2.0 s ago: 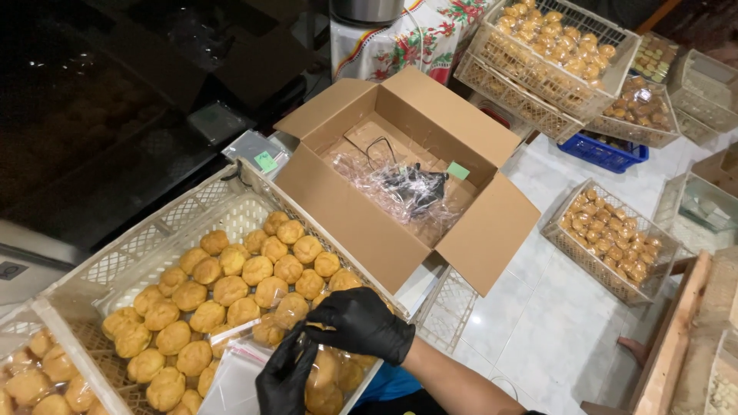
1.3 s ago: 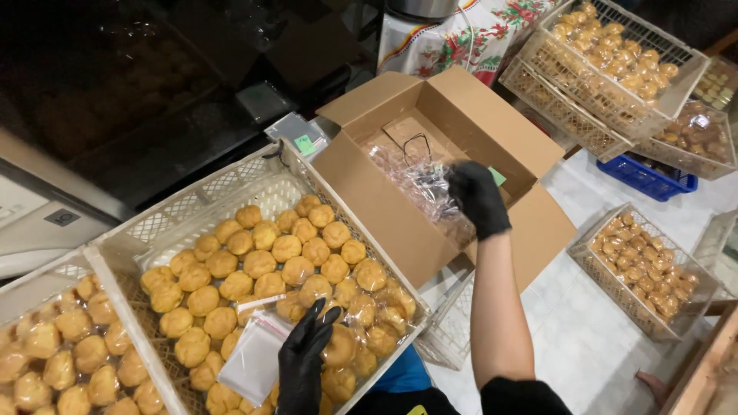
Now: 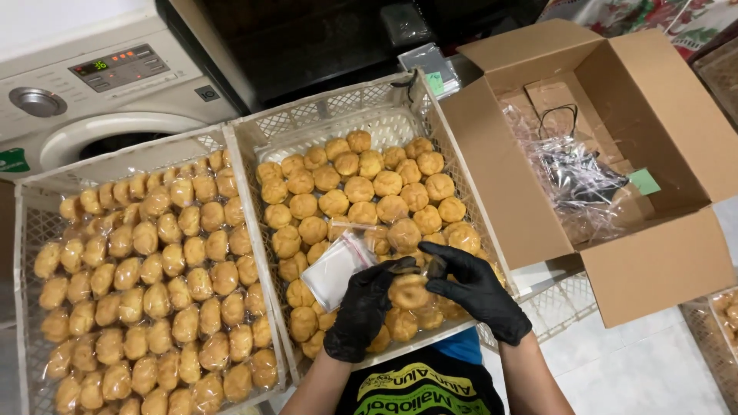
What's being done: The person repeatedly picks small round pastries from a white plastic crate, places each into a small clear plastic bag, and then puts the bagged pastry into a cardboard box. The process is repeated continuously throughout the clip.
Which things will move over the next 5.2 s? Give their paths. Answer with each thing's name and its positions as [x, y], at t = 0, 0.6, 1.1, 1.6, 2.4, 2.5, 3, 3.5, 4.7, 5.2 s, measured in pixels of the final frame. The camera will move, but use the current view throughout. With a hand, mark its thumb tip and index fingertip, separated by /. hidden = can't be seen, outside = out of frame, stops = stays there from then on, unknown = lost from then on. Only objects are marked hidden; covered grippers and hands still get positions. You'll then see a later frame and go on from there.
round golden pastry: [409, 292] [422, 297] stops
round golden pastry: [394, 158] [394, 158] [380, 151] [381, 160] [430, 260] [425, 269] [419, 272] [418, 287] [417, 308] [401, 294]
small clear plastic bag: [411, 286] [426, 293] stops
small clear plastic bag: hidden hidden [360, 258] [356, 260] [419, 264] [416, 272] [411, 277] [412, 291] [420, 302] [404, 290]
left hand: [398, 287]/[410, 262] [393, 279]/[385, 244] [346, 248]/[333, 232] [356, 249]/[351, 227] [407, 271]/[408, 243] [403, 274]/[408, 245] [418, 286]/[408, 254] [422, 296]/[411, 265] [421, 288]/[422, 260] [399, 272]/[406, 252]
right hand: [427, 286]/[423, 241] [448, 307]/[441, 315] [373, 161]/[375, 144] [375, 178]/[379, 141] [430, 242]/[450, 244] [426, 247]/[442, 250] [435, 277]/[432, 256] [444, 296]/[431, 274] [458, 246]/[462, 249] [598, 150]/[596, 133]

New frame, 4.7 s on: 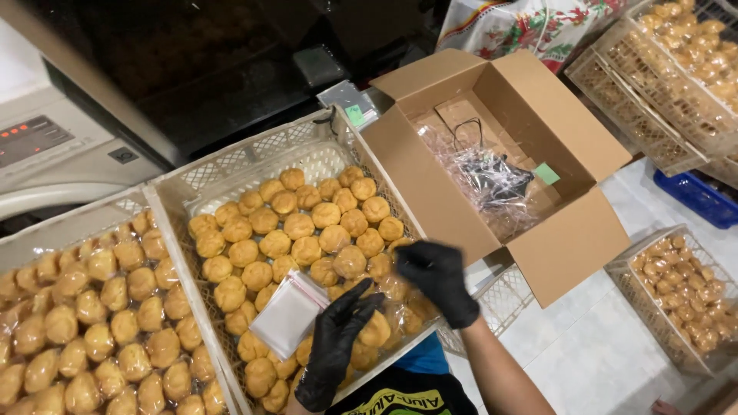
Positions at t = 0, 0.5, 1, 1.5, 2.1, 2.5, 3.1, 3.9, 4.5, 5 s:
round golden pastry: [374, 330] [355, 319] [358, 311] [370, 328] [380, 289] hidden hidden hidden hidden hidden
round golden pastry: [293, 179] [293, 179] [293, 179] [293, 179] [293, 179] [291, 178] [294, 224] [358, 279] [349, 291] [358, 302]
small clear plastic bag: [376, 323] [357, 314] [361, 308] [370, 322] [380, 288] hidden hidden hidden hidden hidden
small clear plastic bag: hidden hidden hidden hidden hidden [297, 298] [275, 302] [351, 289] [347, 298] [353, 309]
left hand: [374, 308]/[370, 281] [349, 298]/[353, 276] [342, 291]/[352, 273] [343, 299]/[339, 292] [300, 300]/[274, 281] [270, 291]/[264, 280] [257, 292]/[248, 276] [340, 298]/[335, 278] [353, 304]/[339, 281] [359, 310]/[350, 284]
right hand: [399, 261]/[403, 262] [502, 153]/[498, 139] [378, 300]/[381, 292] [381, 302]/[371, 301] [353, 225]/[362, 226] [285, 176]/[296, 164] [288, 232]/[281, 208] [367, 267]/[376, 267] [365, 299]/[354, 277] [375, 302]/[362, 285]

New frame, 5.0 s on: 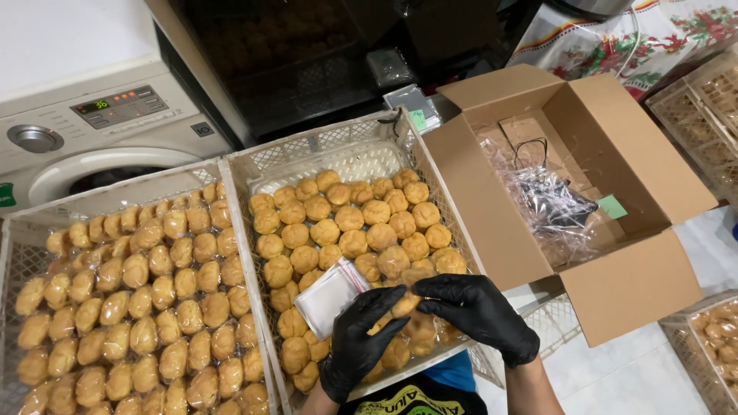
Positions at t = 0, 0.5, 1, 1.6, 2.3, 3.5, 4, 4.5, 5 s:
round golden pastry: [405, 305] [409, 314] [399, 314] [399, 311] [409, 305] [395, 310] [409, 319] [415, 337] [412, 323]
small clear plastic bag: [399, 311] [404, 319] [402, 313] [402, 310] [412, 305] [399, 311] [408, 317] [416, 333] [413, 319]
left hand: [404, 314]/[400, 286] [414, 317]/[411, 292] [410, 311]/[404, 277] [399, 303]/[398, 277] [418, 314]/[402, 271] [377, 288]/[385, 267] [397, 313]/[393, 289] [412, 352]/[392, 315] [341, 291]/[332, 270]
right hand: [423, 309]/[411, 290] [420, 320]/[410, 296] [408, 296]/[410, 277] [573, 228]/[570, 219] [483, 299]/[469, 295] [437, 290]/[446, 276] [421, 303]/[417, 290] [422, 320]/[419, 288] [434, 268]/[437, 262]

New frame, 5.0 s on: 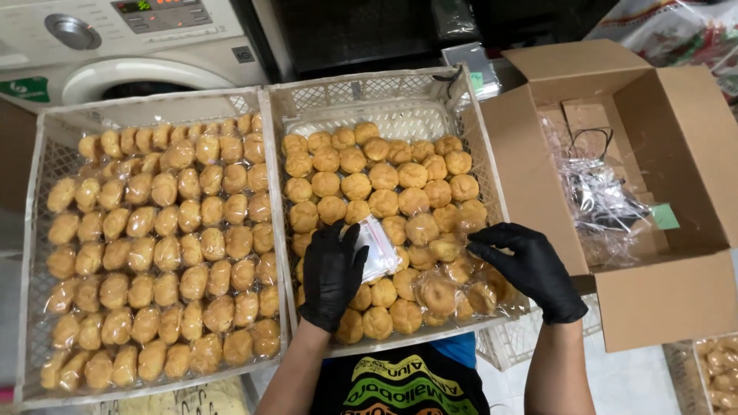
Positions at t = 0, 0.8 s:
small clear plastic bag: [374, 248] [397, 254]
left hand: [366, 247]/[360, 225] [418, 276]/[390, 214]
right hand: [473, 242]/[477, 236] [419, 262]/[423, 255]

